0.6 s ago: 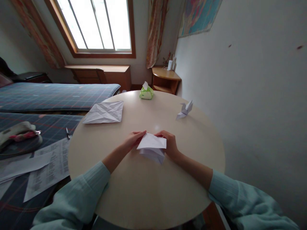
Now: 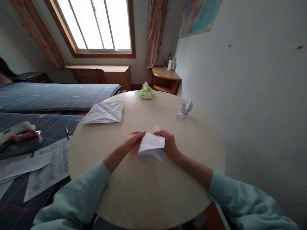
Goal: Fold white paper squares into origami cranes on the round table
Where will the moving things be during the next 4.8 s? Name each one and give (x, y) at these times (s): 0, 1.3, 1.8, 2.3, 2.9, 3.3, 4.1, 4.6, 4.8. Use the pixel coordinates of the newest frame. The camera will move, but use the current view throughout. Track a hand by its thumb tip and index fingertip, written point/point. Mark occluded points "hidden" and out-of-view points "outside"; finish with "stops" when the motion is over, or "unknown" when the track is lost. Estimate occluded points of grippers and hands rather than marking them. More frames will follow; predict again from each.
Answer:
partly folded white origami paper: (152, 146) (150, 147) (149, 144) (147, 137) (155, 127) (147, 132) (151, 146) (150, 145) (149, 144)
left hand: (147, 133)/(148, 135) (147, 133)/(147, 134) (146, 132)/(144, 135) (143, 129)/(141, 131) (137, 122)/(143, 126) (140, 130)/(142, 128) (145, 129)/(144, 132) stops
right hand: (156, 138)/(153, 136) (153, 139)/(152, 134) (156, 138)/(154, 133) (152, 139)/(154, 130) (161, 132)/(159, 130) (162, 137)/(158, 134) (158, 132)/(159, 134) (159, 132)/(161, 137) (159, 132)/(161, 137)

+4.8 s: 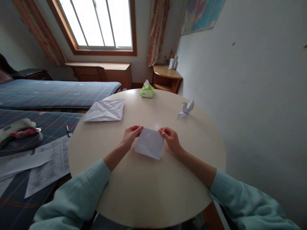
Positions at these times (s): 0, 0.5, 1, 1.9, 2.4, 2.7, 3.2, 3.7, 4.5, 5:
partly folded white origami paper: (150, 143) (149, 145) (152, 155) (150, 137) (153, 139) (154, 139) (152, 140) (153, 137) (153, 133) (151, 134)
left hand: (145, 127)/(143, 129) (146, 128)/(146, 132) (153, 138)/(150, 141) (144, 128)/(143, 134) (150, 148)/(152, 131) (150, 151)/(154, 134) (149, 137)/(153, 136) (145, 133)/(145, 131) (159, 150)/(160, 140) (157, 147)/(159, 138)
right hand: (160, 131)/(162, 136) (159, 133)/(162, 138) (154, 137)/(157, 143) (158, 132)/(158, 135) (161, 135)/(159, 131) (159, 138)/(157, 129) (156, 143)/(152, 133) (160, 136)/(153, 134) (164, 134)/(161, 134) (159, 137)/(153, 130)

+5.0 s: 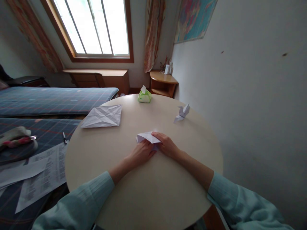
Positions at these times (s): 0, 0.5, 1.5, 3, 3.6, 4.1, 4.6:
left hand: (155, 151)/(156, 142) (155, 150)/(155, 142) (154, 150)/(156, 140) (154, 148)/(153, 145) (150, 147)/(152, 144) (148, 147)/(154, 142) (148, 148)/(148, 144)
right hand: (157, 142)/(150, 135) (154, 145)/(153, 131) (158, 142)/(154, 140) (162, 138)/(160, 136) (157, 138)/(156, 138) stops

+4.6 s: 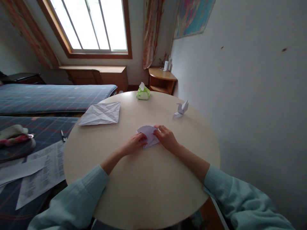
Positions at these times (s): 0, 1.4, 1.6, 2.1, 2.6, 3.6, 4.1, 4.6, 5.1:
partly folded white origami paper: (148, 136) (147, 135) (148, 136) (149, 136) (149, 135) (152, 136) (153, 137) (148, 152) (148, 152)
left hand: (147, 144)/(147, 141) (148, 146)/(153, 140) (148, 147)/(152, 140) (149, 148)/(153, 141) (149, 147)/(154, 142) (153, 152)/(158, 144) (154, 154)/(159, 147) (149, 135)/(144, 129) (146, 131)/(146, 132)
right hand: (154, 133)/(154, 133) (155, 133)/(150, 127) (158, 132)/(158, 121) (155, 133)/(153, 128) (155, 133)/(153, 129) (154, 133)/(157, 133) (156, 132)/(158, 133) (148, 142)/(151, 143) (148, 142)/(151, 143)

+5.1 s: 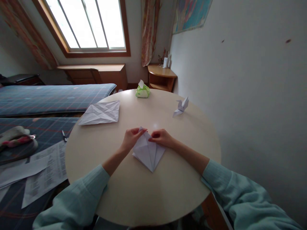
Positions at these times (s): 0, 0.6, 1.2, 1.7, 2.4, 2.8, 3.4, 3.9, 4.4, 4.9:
partly folded white origami paper: (149, 150) (148, 150) (147, 146) (150, 136) (150, 140) (150, 142) (151, 140) (152, 139) (151, 144) (150, 142)
left hand: (146, 130)/(147, 131) (146, 130)/(147, 130) (148, 135)/(145, 139) (145, 132)/(139, 123) (145, 134)/(142, 135) (144, 134)/(142, 136) (144, 136)/(143, 137) (148, 136)/(147, 135) (147, 136)/(149, 135) (147, 134)/(147, 137)
right hand: (148, 141)/(151, 141) (148, 140)/(151, 141) (148, 139)/(149, 140) (155, 132)/(157, 133) (151, 136)/(152, 137) (150, 136)/(153, 137) (151, 135)/(152, 135) (151, 134)/(154, 135) (151, 135)/(152, 136) (151, 134)/(152, 133)

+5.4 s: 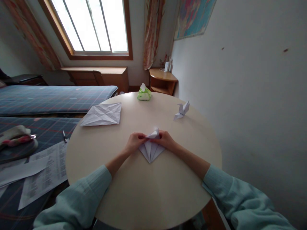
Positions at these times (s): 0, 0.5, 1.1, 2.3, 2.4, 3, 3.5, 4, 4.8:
partly folded white origami paper: (151, 147) (156, 143) (155, 145) (153, 152) (153, 153) (152, 151) (152, 152) stops
left hand: (149, 138)/(149, 139) (152, 146)/(152, 144) (151, 148)/(150, 142) (153, 140)/(153, 138) (153, 139)/(153, 136) (150, 139)/(149, 139) (150, 138)/(149, 138) (150, 136)/(150, 136) (151, 134)/(151, 134)
right hand: (150, 140)/(151, 139) (154, 137)/(156, 138) (153, 139)/(155, 139) (150, 145)/(151, 144) (149, 145)/(151, 144) (149, 144)/(150, 143) (149, 143)/(150, 143) (149, 144)/(149, 144) (148, 144)/(150, 146)

